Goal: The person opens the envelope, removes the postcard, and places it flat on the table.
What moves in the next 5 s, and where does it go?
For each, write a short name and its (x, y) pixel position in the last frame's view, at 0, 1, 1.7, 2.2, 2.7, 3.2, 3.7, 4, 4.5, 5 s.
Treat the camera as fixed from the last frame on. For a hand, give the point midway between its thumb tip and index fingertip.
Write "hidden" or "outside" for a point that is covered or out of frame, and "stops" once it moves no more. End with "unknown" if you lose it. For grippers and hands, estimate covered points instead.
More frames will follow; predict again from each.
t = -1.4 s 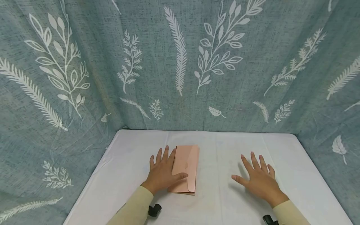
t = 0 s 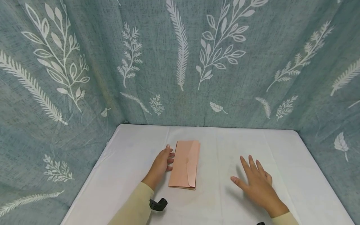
pink envelope: (185, 164) (185, 164) (189, 164) (190, 164) (191, 164) (193, 164) (196, 163) (199, 164) stops
left hand: (165, 146) (163, 148) (167, 152) (173, 160) (174, 156) (175, 153) (175, 149) (179, 153) (180, 157) (181, 155)
right hand: (227, 165) (230, 167) (228, 170) (221, 177) (216, 181) (217, 180) stops

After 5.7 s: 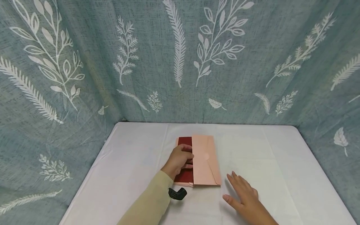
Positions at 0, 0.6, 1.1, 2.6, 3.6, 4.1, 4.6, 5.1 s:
pink envelope: (205, 159) (211, 156) (215, 161) (220, 195) stops
left hand: (186, 150) (191, 147) (194, 151) (199, 181) (207, 195) stops
right hand: (216, 182) (213, 189) (218, 192) (225, 188) (221, 185) (214, 189) (211, 193) (213, 193)

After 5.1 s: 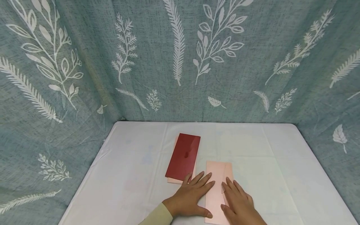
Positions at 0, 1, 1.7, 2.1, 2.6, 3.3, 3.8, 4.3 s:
right hand: (213, 191) (216, 188) (218, 189) (220, 189) (223, 189) (231, 187) (232, 190) (232, 190)

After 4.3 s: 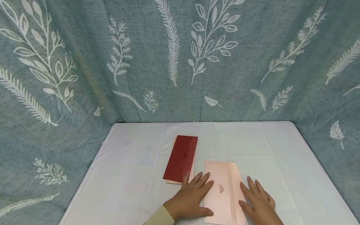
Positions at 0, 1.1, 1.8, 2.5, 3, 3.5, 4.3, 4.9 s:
left hand: (206, 193) (220, 194) (217, 190) (217, 188) (222, 188) (224, 190) stops
right hand: (230, 190) (230, 191) (230, 190) (230, 190) (230, 189) (230, 189) (223, 184) (222, 183)

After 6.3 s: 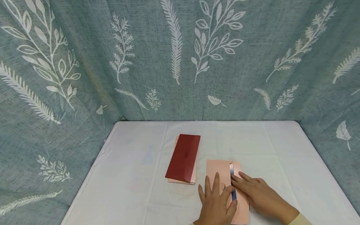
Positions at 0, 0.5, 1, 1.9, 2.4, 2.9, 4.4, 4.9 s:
blue postcard with white characters: (232, 182) (233, 183) (235, 183) (237, 183) (237, 183) (238, 182) (240, 182) (241, 182)
right hand: (226, 182) (227, 184) (230, 184) (232, 183) (233, 183) (235, 183) (241, 183) (243, 184)

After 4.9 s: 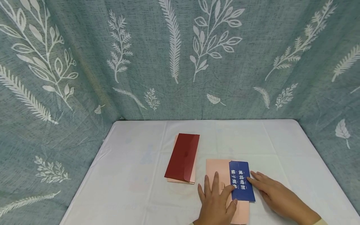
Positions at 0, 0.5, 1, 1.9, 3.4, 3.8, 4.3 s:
blue postcard with white characters: (240, 181) (241, 178) (241, 178) (242, 178) (248, 176) (253, 175) (260, 174)
right hand: (243, 183) (249, 172) (249, 168) (239, 170) (247, 171) (251, 169) (258, 168)

